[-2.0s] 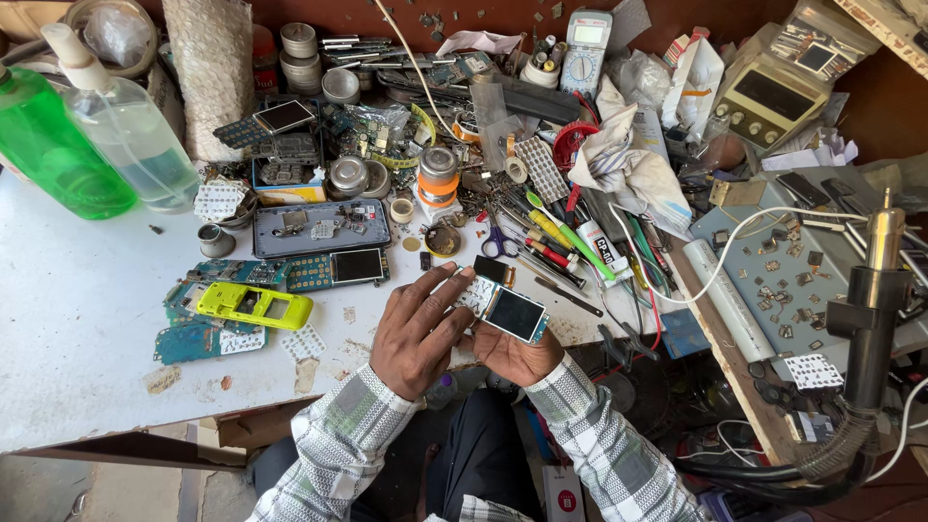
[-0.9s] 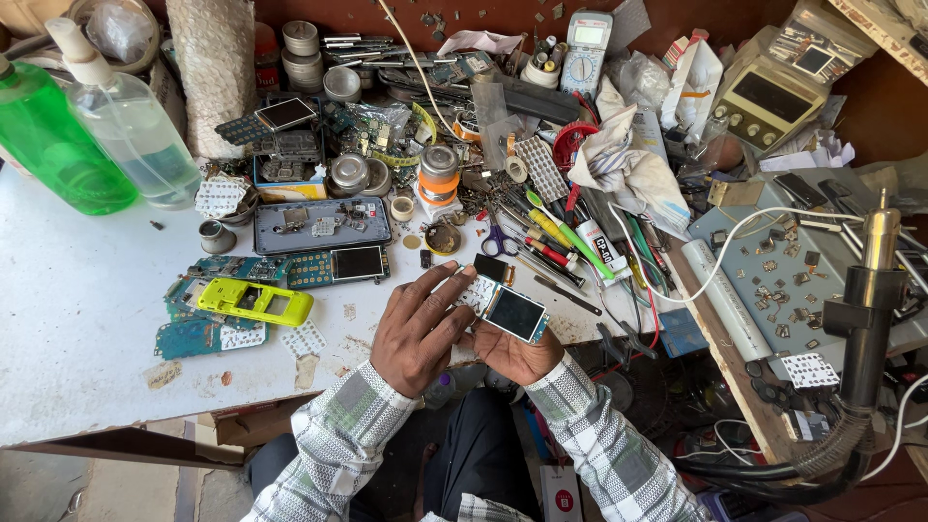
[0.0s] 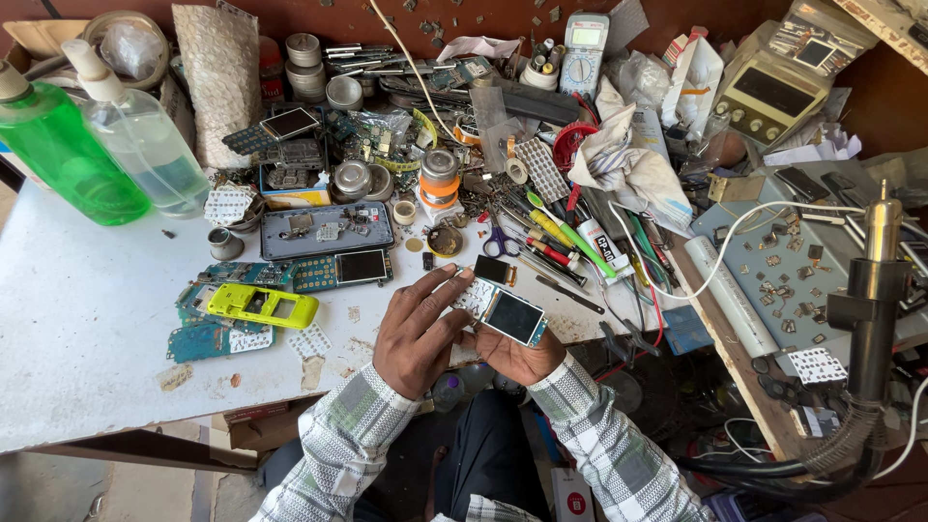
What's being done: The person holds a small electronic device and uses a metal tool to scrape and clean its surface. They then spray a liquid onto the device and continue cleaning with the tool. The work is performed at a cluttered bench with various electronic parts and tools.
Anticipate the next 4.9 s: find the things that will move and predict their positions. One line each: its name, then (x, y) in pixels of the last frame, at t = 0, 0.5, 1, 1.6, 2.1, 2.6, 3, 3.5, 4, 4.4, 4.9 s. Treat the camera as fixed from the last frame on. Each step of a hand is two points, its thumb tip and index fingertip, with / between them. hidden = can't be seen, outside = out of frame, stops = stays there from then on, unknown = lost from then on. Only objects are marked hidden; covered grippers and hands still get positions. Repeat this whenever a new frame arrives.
bare phone circuit board with screen and white keypad: (500, 310) (498, 312) (459, 303) stops
left hand: (455, 328)/(463, 315) (453, 330)/(462, 316) (441, 299)/(452, 295) (446, 302)/(453, 244) (448, 303)/(462, 262) (447, 303)/(461, 264) (445, 304)/(461, 266) (446, 304)/(461, 267) (446, 304)/(461, 267) stops
right hand: (517, 308)/(480, 287) (515, 308)/(478, 285) (466, 321)/(468, 271) (466, 331)/(466, 300) (468, 333)/(467, 305) (468, 334)/(466, 307) (468, 334)/(465, 304) (467, 332)/(466, 304) (468, 332)/(464, 304) (469, 330)/(466, 303) (474, 322)/(465, 291)

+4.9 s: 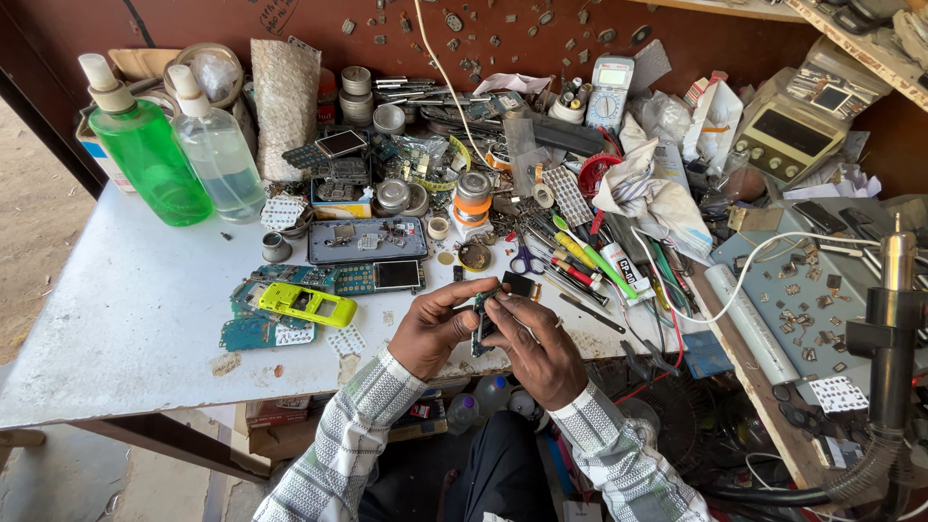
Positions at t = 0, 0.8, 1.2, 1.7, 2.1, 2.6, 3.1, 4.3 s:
bare phone circuit board with screen and white keypad: (480, 320) (507, 315) (532, 314) (524, 317) (525, 317) (527, 319) (534, 316) (535, 316)
left hand: (476, 320)/(492, 283) (485, 334)/(506, 289) (496, 324)/(521, 291) (485, 325)/(496, 314) (487, 325)/(498, 315) (491, 332)/(497, 317) (491, 330)/(502, 309) (497, 335)/(504, 313)
right hand: (495, 336)/(490, 303) (512, 318)/(523, 274) (545, 317)/(515, 294) (538, 319)/(503, 297) (541, 322)/(503, 300) (541, 320)/(503, 299) (545, 318)/(512, 298) (545, 319)/(515, 298)

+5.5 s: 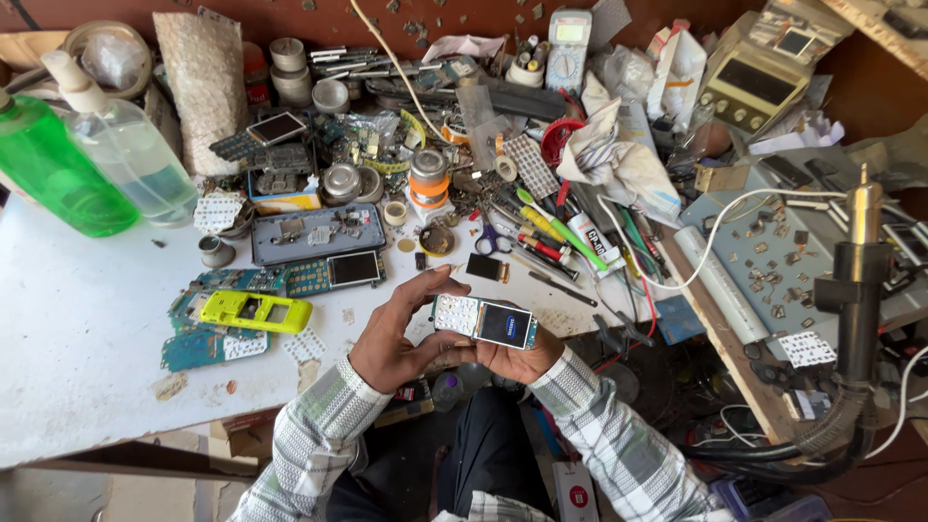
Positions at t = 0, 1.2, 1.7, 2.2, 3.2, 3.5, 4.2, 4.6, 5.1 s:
left hand: (459, 342)/(445, 266) (462, 346)/(453, 289) (456, 351)/(467, 312) (456, 357)/(459, 294) outside/(612, 517) outside/(621, 516) (542, 450)/(519, 410) (452, 354)/(438, 318) (458, 350)/(451, 311)

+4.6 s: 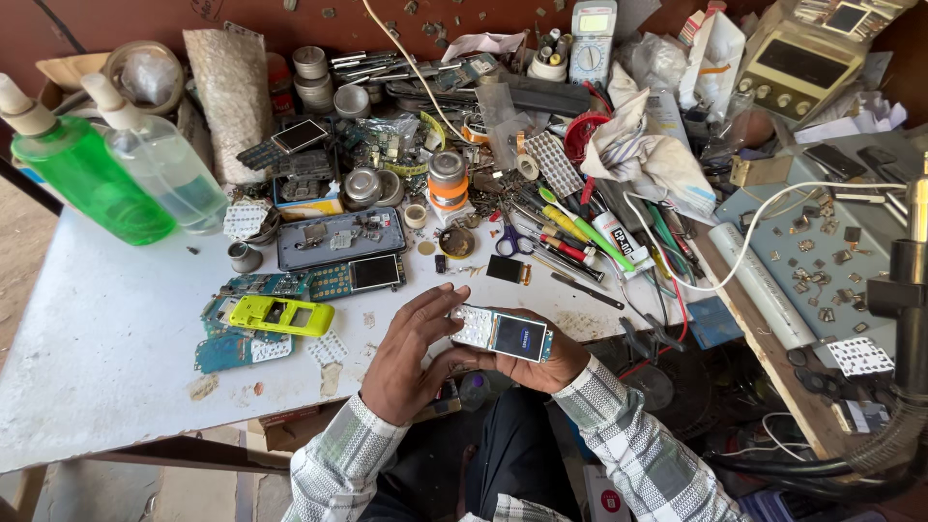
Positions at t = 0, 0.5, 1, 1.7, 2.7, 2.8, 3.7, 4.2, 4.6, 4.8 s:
left hand: (472, 357)/(456, 321) (478, 353)/(469, 314) (474, 353)/(463, 317) (475, 360)/(465, 321) (470, 351)/(478, 320) stops

